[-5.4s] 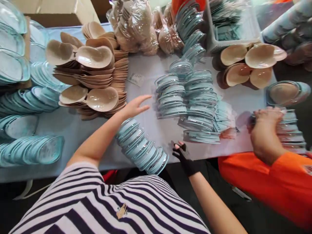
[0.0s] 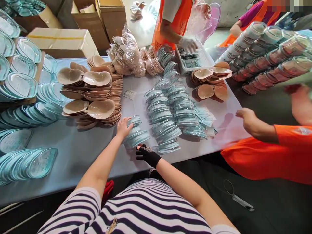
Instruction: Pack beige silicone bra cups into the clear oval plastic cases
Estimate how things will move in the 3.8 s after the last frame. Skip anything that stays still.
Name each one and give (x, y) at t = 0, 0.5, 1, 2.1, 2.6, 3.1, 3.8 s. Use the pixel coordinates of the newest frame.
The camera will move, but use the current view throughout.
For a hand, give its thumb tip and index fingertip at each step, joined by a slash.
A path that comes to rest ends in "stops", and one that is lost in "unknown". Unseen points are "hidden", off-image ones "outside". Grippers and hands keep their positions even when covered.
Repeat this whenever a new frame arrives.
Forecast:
short stack of clear oval cases: (135, 132) (143, 122) (141, 120) stops
stack of clear oval cases with teal inserts: (28, 164) (28, 164) (28, 164) (66, 156) (43, 156) (62, 149) (139, 156)
red plastic stool: (107, 190) (107, 190) outside (58, 205) stops
left hand: (133, 124)/(132, 119) (141, 117)/(139, 110) (81, 209)/(81, 203) (28, 171)/(43, 158) outside/(31, 149) (53, 156)/(61, 158) (130, 172)/(134, 176)
right hand: (137, 147)/(138, 145) (138, 138)/(140, 137) (129, 157)/(126, 164) (58, 151)/(73, 146) (13, 166)/(1, 160) (12, 170)/(10, 156) (134, 141)/(133, 137)

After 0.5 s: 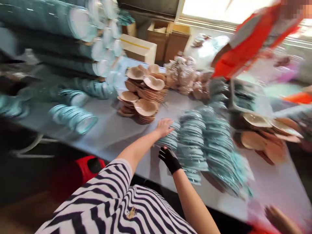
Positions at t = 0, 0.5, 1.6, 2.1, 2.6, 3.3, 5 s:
stack of clear oval cases with teal inserts: (73, 119) (73, 119) (97, 128) (87, 120) (101, 122) (151, 164) hidden
red plastic stool: (83, 172) (56, 186) (69, 163) (69, 163) (69, 163) (69, 163) hidden
left hand: (172, 130)/(172, 123) (87, 179)/(90, 174) (74, 125)/(84, 121) (65, 107)/(82, 110) (94, 124)/(97, 129) (138, 174)/(141, 181) (61, 98)/(54, 93)
right hand: (164, 148)/(162, 148) (147, 161)/(140, 165) (99, 122)/(107, 124) (76, 118)/(73, 110) (79, 121)/(83, 111) (156, 147)/(156, 143) (102, 109)/(102, 110)

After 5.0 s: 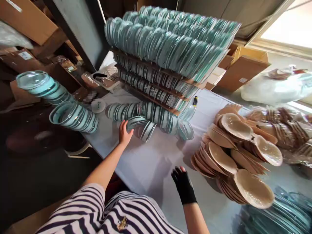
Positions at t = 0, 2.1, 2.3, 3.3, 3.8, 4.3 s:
row of clear oval cases: (141, 127) (156, 148) (148, 153) (129, 149) stops
clear oval case with printed label: hidden hidden hidden (140, 111) (126, 136) hidden
left hand: (133, 129)/(129, 121) (120, 145)/(124, 141) (135, 145)/(140, 137) (124, 110)/(124, 104) (118, 136)/(116, 112) (125, 156)/(126, 143)
right hand: (184, 168)/(177, 163) (168, 172)/(167, 162) unknown

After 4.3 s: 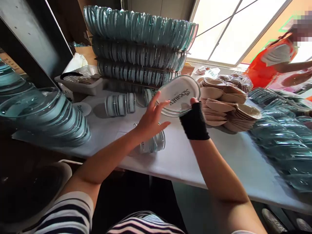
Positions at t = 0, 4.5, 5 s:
row of clear oval cases: (152, 140) (171, 143) (181, 146)
left hand: (170, 122)/(168, 102) (133, 139)/(135, 126) (131, 132)/(135, 124)

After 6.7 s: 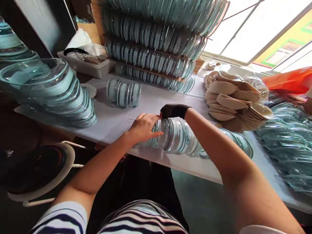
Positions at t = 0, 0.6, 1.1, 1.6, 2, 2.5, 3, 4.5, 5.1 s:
row of clear oval cases: (193, 138) (199, 140) (200, 142) (186, 138) (190, 138) (195, 138) (176, 131) (174, 130) (173, 130)
left hand: (163, 132)/(162, 118) (161, 126)/(161, 119) (170, 131)/(169, 116) (174, 137)/(176, 124) (175, 137)/(175, 123) (172, 134)/(174, 120) (158, 129)/(160, 114) (166, 130)/(167, 117) (162, 127)/(167, 117)
right hand: (164, 115)/(163, 117) (165, 132)/(165, 133) (175, 129)/(175, 129) (174, 120)/(173, 119) (178, 148)/(176, 147) (261, 138)/(267, 134) unknown

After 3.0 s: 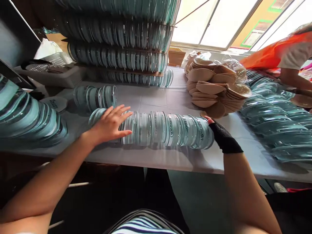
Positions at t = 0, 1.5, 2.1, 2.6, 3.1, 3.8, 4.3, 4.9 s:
row of clear oval cases: (154, 129) (151, 129) (151, 128) (147, 129) (147, 129) (147, 127) (149, 128) (151, 129)
left hand: (133, 131)/(134, 114) (142, 130)/(142, 115) (138, 128)/(143, 116) (150, 133)/(150, 112) (151, 134)/(151, 115) (156, 131)/(156, 114) (156, 135)/(156, 116) (156, 136)/(157, 118)

